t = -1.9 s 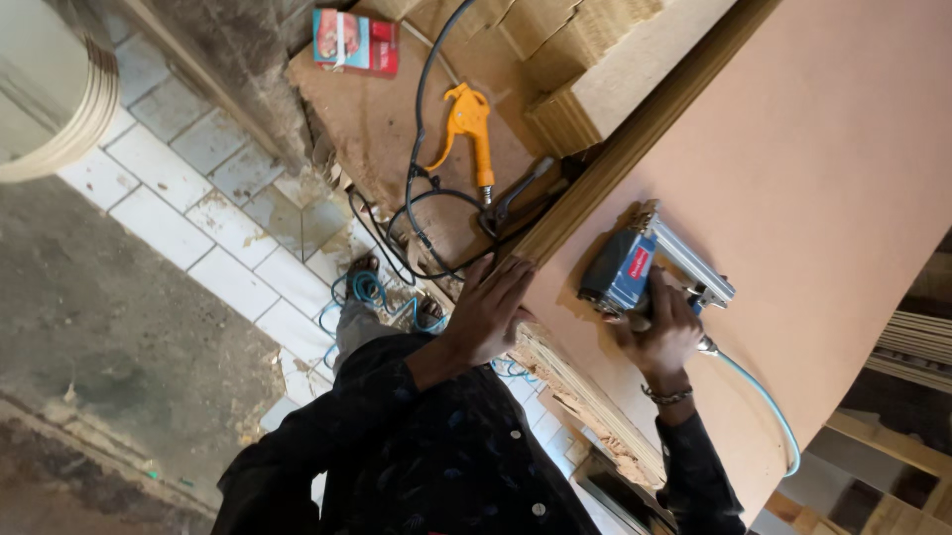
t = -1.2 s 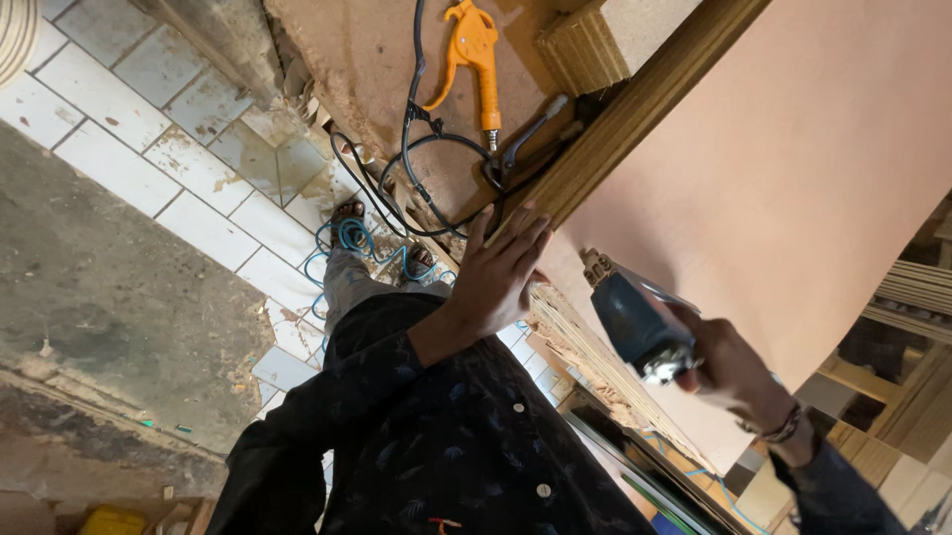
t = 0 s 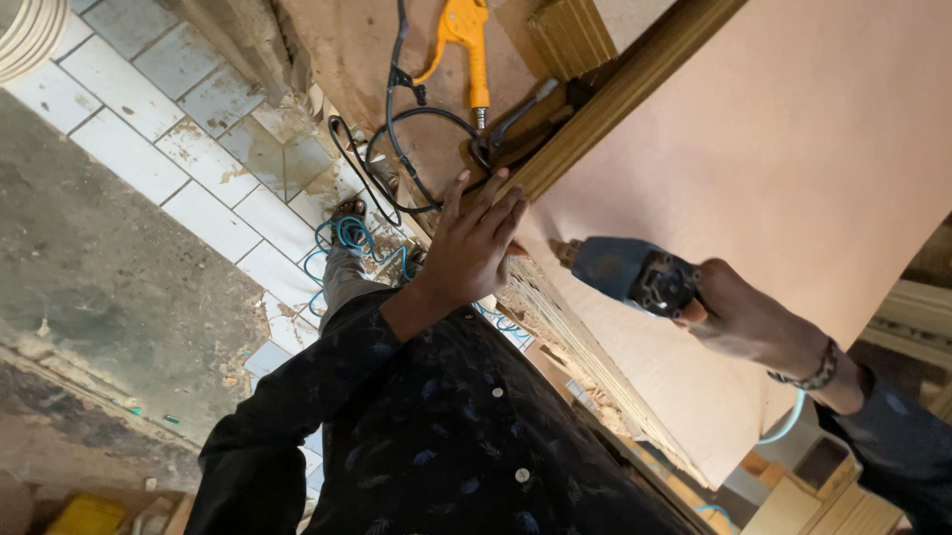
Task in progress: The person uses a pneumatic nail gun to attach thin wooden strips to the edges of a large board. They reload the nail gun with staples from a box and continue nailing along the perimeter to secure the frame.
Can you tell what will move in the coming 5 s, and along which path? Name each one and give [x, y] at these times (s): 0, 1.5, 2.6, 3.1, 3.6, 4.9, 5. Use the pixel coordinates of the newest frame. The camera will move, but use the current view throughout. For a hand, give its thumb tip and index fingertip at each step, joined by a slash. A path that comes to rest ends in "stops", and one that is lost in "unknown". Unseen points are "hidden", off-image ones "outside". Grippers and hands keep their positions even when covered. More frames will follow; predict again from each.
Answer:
blue pneumatic nail gun: [640, 278] [697, 213] [751, 304] stops
large tan board: [759, 171] [759, 171] [800, 184] [738, 245] [743, 236] [748, 249] [738, 257]
left hand: [510, 246]/[518, 200] [519, 251]/[520, 209] [504, 273]/[558, 195] [506, 272]/[553, 211] [504, 252]/[520, 178] [498, 234]/[515, 178] [494, 234]/[514, 179]
right hand: [655, 307]/[699, 320] [706, 230]/[723, 253] [747, 444]/[761, 451] [709, 481]/[712, 473] [697, 473]/[711, 468] [719, 446]/[705, 454] [720, 449]/[712, 453]

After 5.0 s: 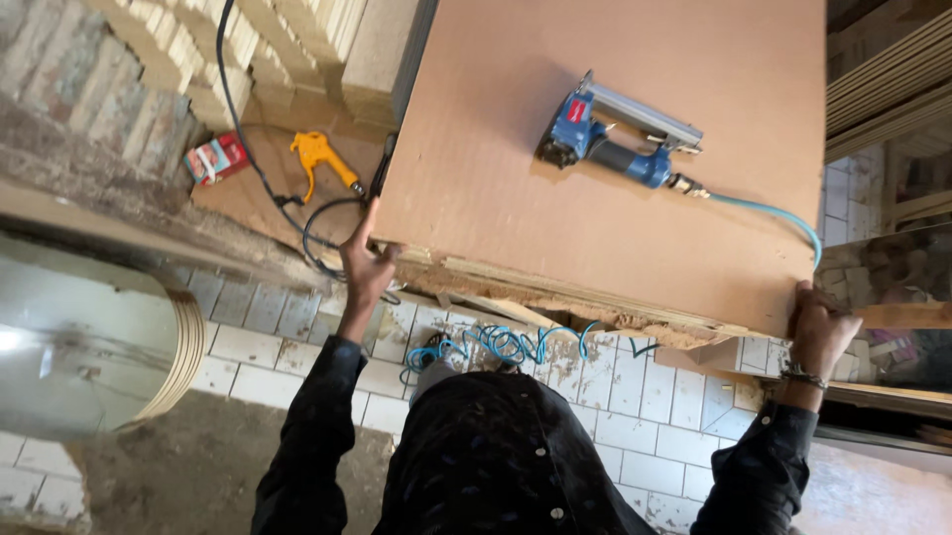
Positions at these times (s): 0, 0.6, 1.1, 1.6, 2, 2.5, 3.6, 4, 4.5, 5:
blue pneumatic nail gun: [617, 137] [617, 137] [617, 137] [617, 137] [617, 137] [617, 137] [664, 128] outside outside outside
large tan board: [617, 119] [616, 134] [608, 154] [614, 165] [601, 167] outside outside outside outside outside
left hand: [400, 243]/[376, 199] [396, 239]/[372, 195] [340, 223]/[371, 234] [342, 236]/[376, 217] [361, 223]/[363, 213] unknown
right hand: [805, 285]/[803, 296] [835, 297]/[802, 310] [818, 305]/[791, 308] [836, 320]/[807, 338] [802, 325]/[801, 313] [711, 352]/[738, 324] [791, 115]/[773, 108] [758, 62]/[732, 1] outside outside

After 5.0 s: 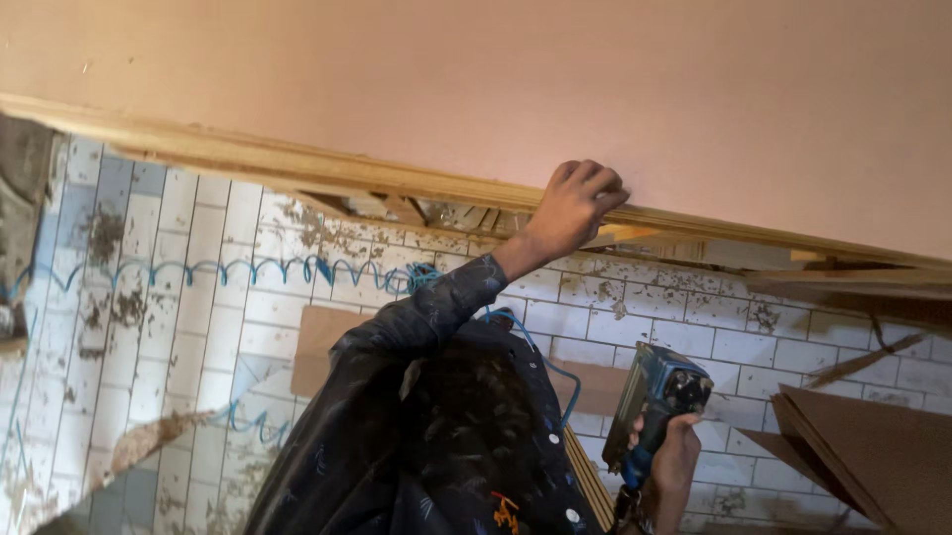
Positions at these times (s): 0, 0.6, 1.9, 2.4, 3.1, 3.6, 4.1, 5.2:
blue pneumatic nail gun: [654, 413] [585, 356] [423, 210] [404, 168] [361, 96] [555, 195] [573, 408] [888, 426]
large tan board: [535, 89] [533, 80] [496, 67] stops
left hand: [611, 207]/[631, 192] [644, 204]/[659, 193] [363, 173]/[383, 134] [381, 167]/[395, 150] [394, 178]/[407, 146] [371, 171]/[391, 140] [589, 229]/[589, 158] outside
right hand: [700, 406]/[646, 420] [612, 354]/[597, 380] [475, 235]/[494, 265] [471, 161]/[477, 240] [445, 81]/[452, 152] [618, 174]/[604, 229] [607, 412]/[569, 418] [844, 444]/[813, 451]

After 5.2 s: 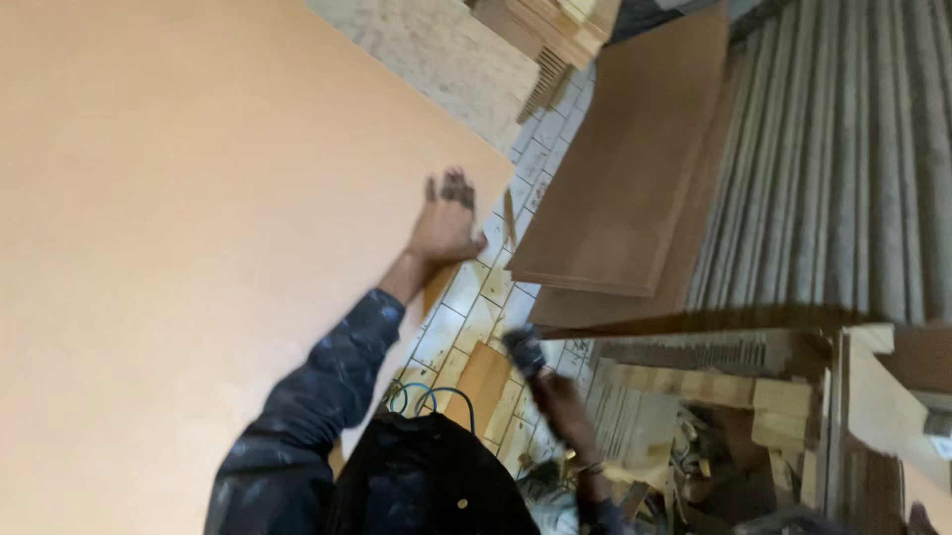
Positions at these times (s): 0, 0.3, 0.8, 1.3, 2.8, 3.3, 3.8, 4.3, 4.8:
blue pneumatic nail gun: [533, 372] [586, 286] [562, 229] [525, 187] [570, 332] [551, 330] [541, 258] [490, 230] [504, 228]
left hand: [480, 239]/[464, 182] [482, 249]/[469, 205] [467, 246]/[453, 198] [461, 245]/[446, 184] [475, 215]/[480, 172] [469, 213]/[459, 160] [278, 495]/[251, 444] outside outside
right hand: [541, 379]/[541, 397] [605, 280]/[596, 301] [588, 204]/[571, 236] [540, 152]/[547, 201] [592, 310]/[574, 334] [555, 313]/[551, 340] [559, 246]/[556, 272] [506, 186]/[522, 244] [524, 181]/[504, 244]

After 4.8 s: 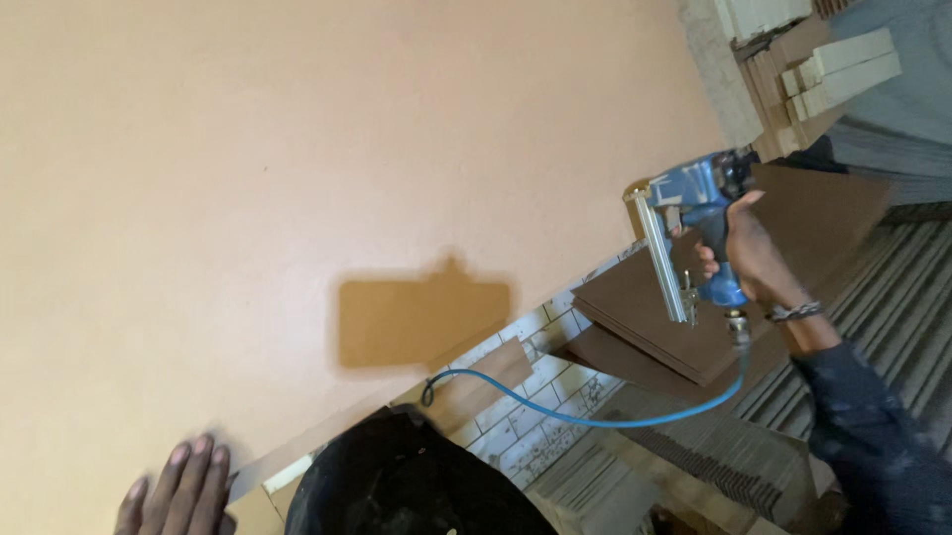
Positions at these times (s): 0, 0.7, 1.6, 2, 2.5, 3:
blue pneumatic nail gun: [693, 223] [419, 285] outside outside outside outside
large tan board: [320, 178] [320, 178] [320, 178] outside outside outside
left hand: [217, 489]/[210, 454] [278, 409]/[290, 386] unknown
right hand: [744, 193]/[679, 237] [433, 245]/[429, 303] outside outside outside outside

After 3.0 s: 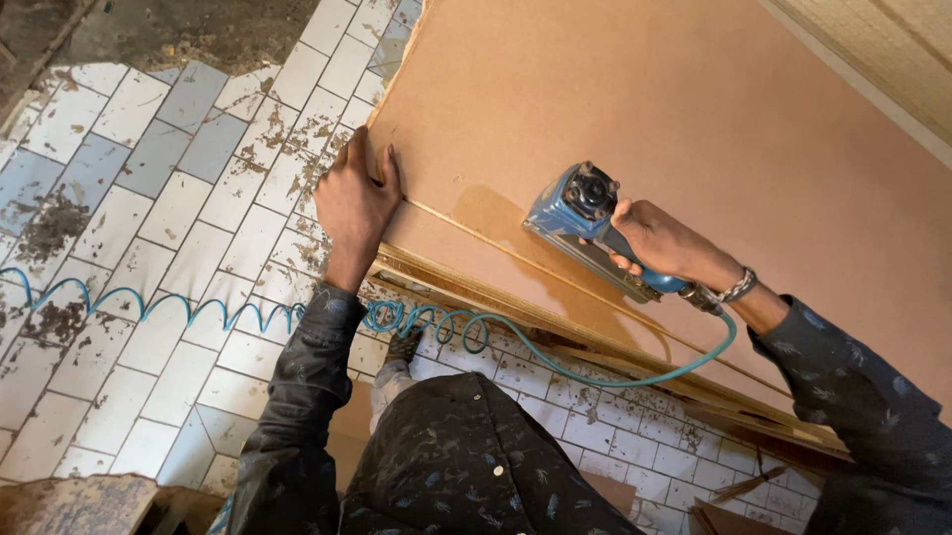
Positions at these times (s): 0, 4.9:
blue pneumatic nail gun: [589, 227] [703, 317]
large tan board: [669, 178] [739, 222]
left hand: [386, 147]/[360, 127] [276, 125]/[263, 111]
right hand: [609, 202]/[592, 247] [882, 431]/[893, 437]

